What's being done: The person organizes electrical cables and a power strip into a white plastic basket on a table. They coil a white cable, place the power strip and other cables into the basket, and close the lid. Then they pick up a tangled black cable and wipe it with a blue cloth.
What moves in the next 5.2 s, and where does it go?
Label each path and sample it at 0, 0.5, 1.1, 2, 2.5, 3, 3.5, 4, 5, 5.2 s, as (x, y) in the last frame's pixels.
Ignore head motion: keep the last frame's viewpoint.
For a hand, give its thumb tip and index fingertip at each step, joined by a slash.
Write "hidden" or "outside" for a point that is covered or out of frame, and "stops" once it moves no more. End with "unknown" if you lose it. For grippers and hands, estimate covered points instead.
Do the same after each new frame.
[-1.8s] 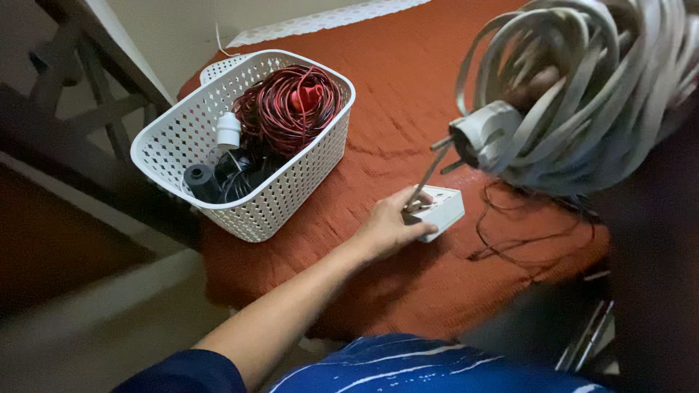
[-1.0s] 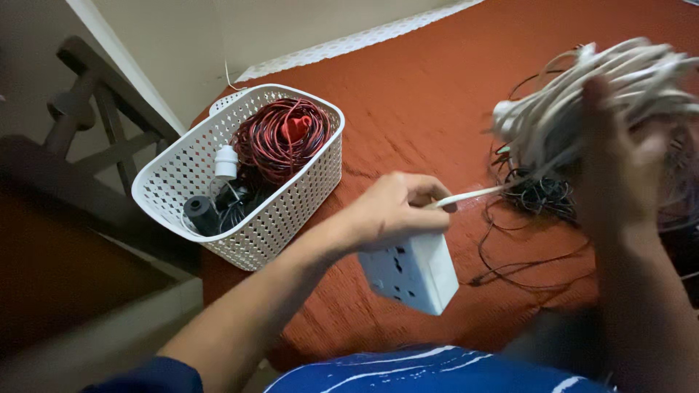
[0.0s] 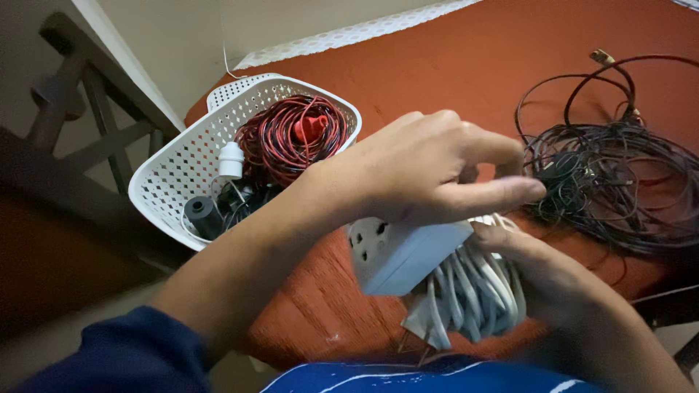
white power strip socket box: (402, 251) (419, 233) (397, 245) (384, 255) (381, 248) (413, 249) (378, 250) (344, 239) (50, 215) (63, 193)
coiled white cable: (472, 286) (484, 278) (457, 275) (437, 258) (446, 267) (487, 264) (451, 276) (422, 271) (118, 193) (136, 197)
left hand: (519, 195)/(508, 192) (411, 173)/(422, 177) (361, 208)/(420, 209) (349, 217)/(409, 218) (344, 214)/(397, 217) (378, 222)/(384, 191) (385, 287)/(360, 202) (349, 260)/(335, 187) (23, 233)/(36, 189) (73, 214)/(25, 163)
right hand: (482, 227)/(446, 230) (490, 234)/(463, 232) (463, 229)/(427, 235) (527, 255)/(516, 253) (474, 258)/(456, 250) (478, 252)/(463, 230) (466, 267)/(461, 242) (435, 264)/(417, 232) (214, 154)/(207, 133) (226, 164)/(227, 143)

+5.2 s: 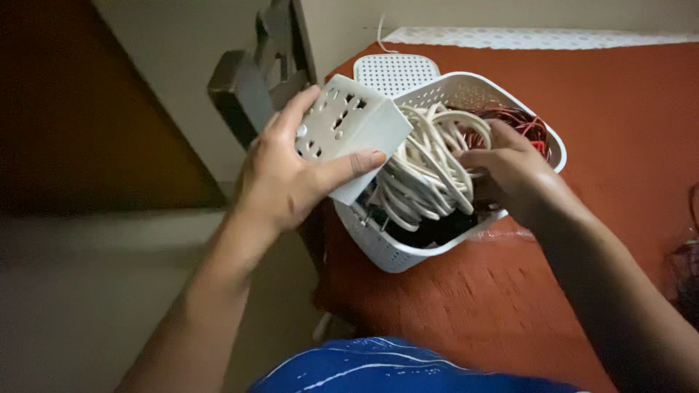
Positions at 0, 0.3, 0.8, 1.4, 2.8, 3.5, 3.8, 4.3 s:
white power strip socket box: (349, 133) (348, 120) (356, 130) (332, 125) (477, 166) (479, 186) (477, 185) (434, 209)
coiled white cable: (428, 164) (416, 166) (394, 182) (376, 168) (367, 140) (367, 140) (367, 140) (351, 129)
left hand: (372, 160)/(314, 92) (369, 136)/(327, 77) (377, 163)/(337, 83) (352, 165)/(316, 79) (477, 219)/(471, 125) (502, 212)/(459, 138) (467, 233)/(429, 163) (397, 169)/(394, 162)
right hand: (461, 152)/(457, 131) (445, 155)/(454, 129) (422, 149)/(434, 125) (392, 174)/(421, 120) (488, 215)/(513, 138) (526, 150)/(502, 147) (487, 157)/(492, 136) (413, 150)/(425, 153)

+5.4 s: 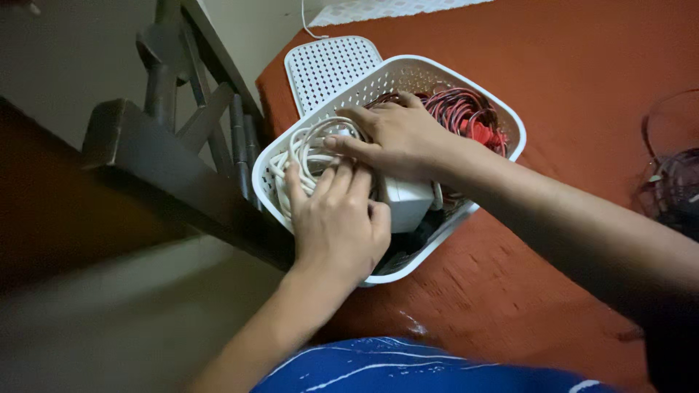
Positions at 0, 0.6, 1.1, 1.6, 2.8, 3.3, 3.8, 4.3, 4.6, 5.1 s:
white power strip socket box: (404, 196) (464, 169) (464, 169) (464, 169) (464, 169) (464, 169) (464, 169) (464, 169) (450, 154) (447, 157)
coiled white cable: (317, 164) (339, 165) (414, 125) stops
white perforated plastic basket: (389, 175) (389, 175) (401, 185) (467, 178) (475, 168) (475, 168) (478, 170) (485, 152) stops
white perforated basket lid: (331, 72) (331, 72) (331, 72) (331, 72) (331, 72) (353, 90) (342, 101) (401, 21) outside outside
left hand: (371, 200)/(362, 165) (367, 174)/(355, 150) (269, 141)/(288, 142) (344, 96)/(343, 109) (320, 114)/(325, 120) (308, 141)/(302, 146) (296, 128)/(291, 129) (329, 71)/(331, 51) (383, 102)/(395, 71) (376, 92)/(389, 63)
right hand: (338, 144)/(351, 113) (406, 106)/(414, 98) (505, 117)/(488, 121) (587, 151)/(572, 148) (611, 174)/(603, 168) (606, 174)/(597, 167) (609, 172)/(601, 165) (584, 140)/(601, 121) (431, 174)/(447, 94) (425, 172)/(455, 115)

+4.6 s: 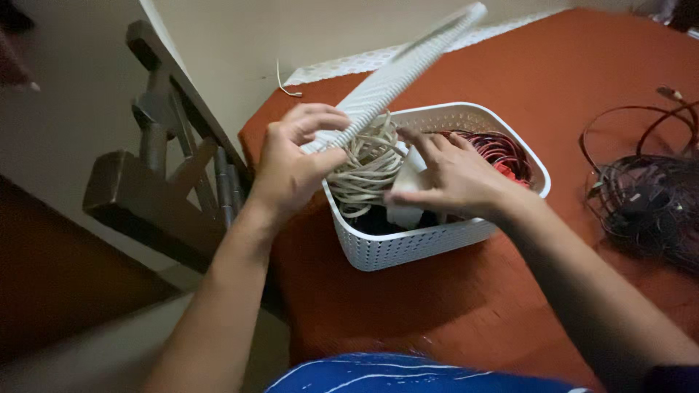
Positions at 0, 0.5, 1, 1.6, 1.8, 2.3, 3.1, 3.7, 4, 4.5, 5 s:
white power strip socket box: (408, 186) (405, 189) (416, 195) (404, 202) (404, 207) (407, 195) (401, 199) (392, 187) (395, 191) (390, 188) (395, 191)
white perforated basket lid: (393, 79) (366, 64) (382, 66) (382, 73) (392, 75) (380, 72) (385, 72) (361, 87) (305, 114) (252, 138) (258, 155)
left hand: (338, 149)/(346, 122) (331, 142)/(341, 116) (339, 151)/(352, 122) (342, 158)/(355, 126) (347, 159)/(360, 127) (338, 152)/(351, 123) (344, 157)/(359, 124) (342, 158)/(352, 129) (289, 137)/(289, 118) (213, 138)/(214, 135) (305, 134)/(287, 108)
right hand: (393, 206)/(399, 134) (385, 205)/(407, 152) (433, 217)/(400, 175) (419, 228)/(396, 172) (438, 213)/(389, 177) (442, 203)/(397, 178) (430, 209)/(407, 162) (414, 188)/(399, 153) (421, 211)/(383, 166) (411, 200)/(381, 159) (420, 207)/(388, 161)

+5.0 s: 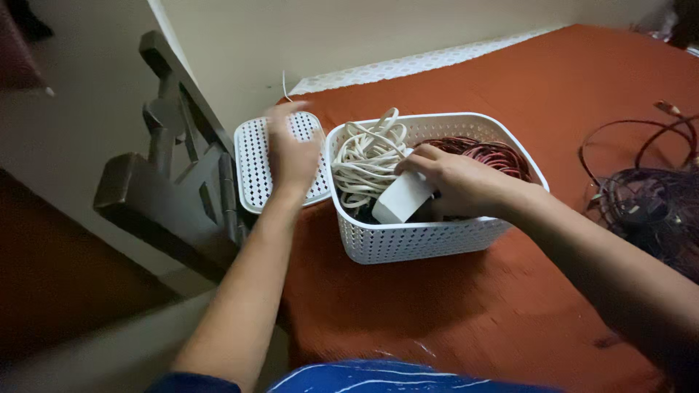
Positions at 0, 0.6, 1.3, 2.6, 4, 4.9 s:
white power strip socket box: (403, 196) (430, 158) (423, 183) (383, 196) (393, 195) (385, 193)
coiled white cable: (368, 160) (375, 150) (377, 139) (371, 126) (374, 123) (375, 132)
left hand: (317, 140)/(302, 114) (376, 195)/(391, 124) (390, 154)/(364, 128) (374, 158)/(366, 115) (369, 153)/(364, 113) (386, 175)/(387, 120)
right hand: (426, 213)/(397, 167) (457, 179)/(442, 129) (456, 194)/(422, 154) (402, 213)/(387, 178) (389, 170)/(396, 165) (409, 215)/(419, 176)

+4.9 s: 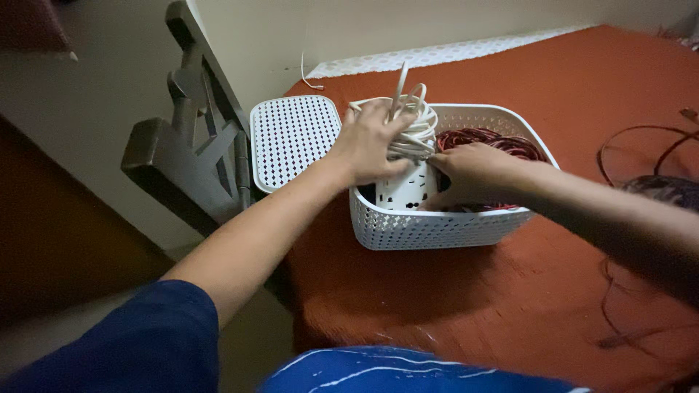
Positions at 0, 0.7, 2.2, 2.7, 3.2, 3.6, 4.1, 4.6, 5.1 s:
white power strip socket box: (406, 189) (424, 183) stops
coiled white cable: (406, 126) (401, 138) (403, 139) (404, 138) (405, 136) (399, 134) (404, 139) hidden hidden
white perforated basket lid: (295, 141) (295, 141) (311, 142) (315, 140) (313, 139) (305, 107) (374, 85) (469, 102) (460, 113)
left hand: (410, 170)/(416, 115) (387, 117)/(367, 101) (316, 148)/(274, 148) (291, 150)/(279, 150) (288, 167)/(285, 167) (305, 122)/(305, 120) (378, 113)/(367, 106) (426, 154)/(434, 144) (422, 187)/(454, 140)
right hand: (431, 212)/(443, 174) (430, 133)/(434, 118) (418, 147)/(431, 121) (416, 146)/(435, 128) (415, 146)/(435, 129) (413, 145)/(434, 131) (412, 146)/(432, 126) (572, 104)/(542, 100) (559, 128)/(560, 132)

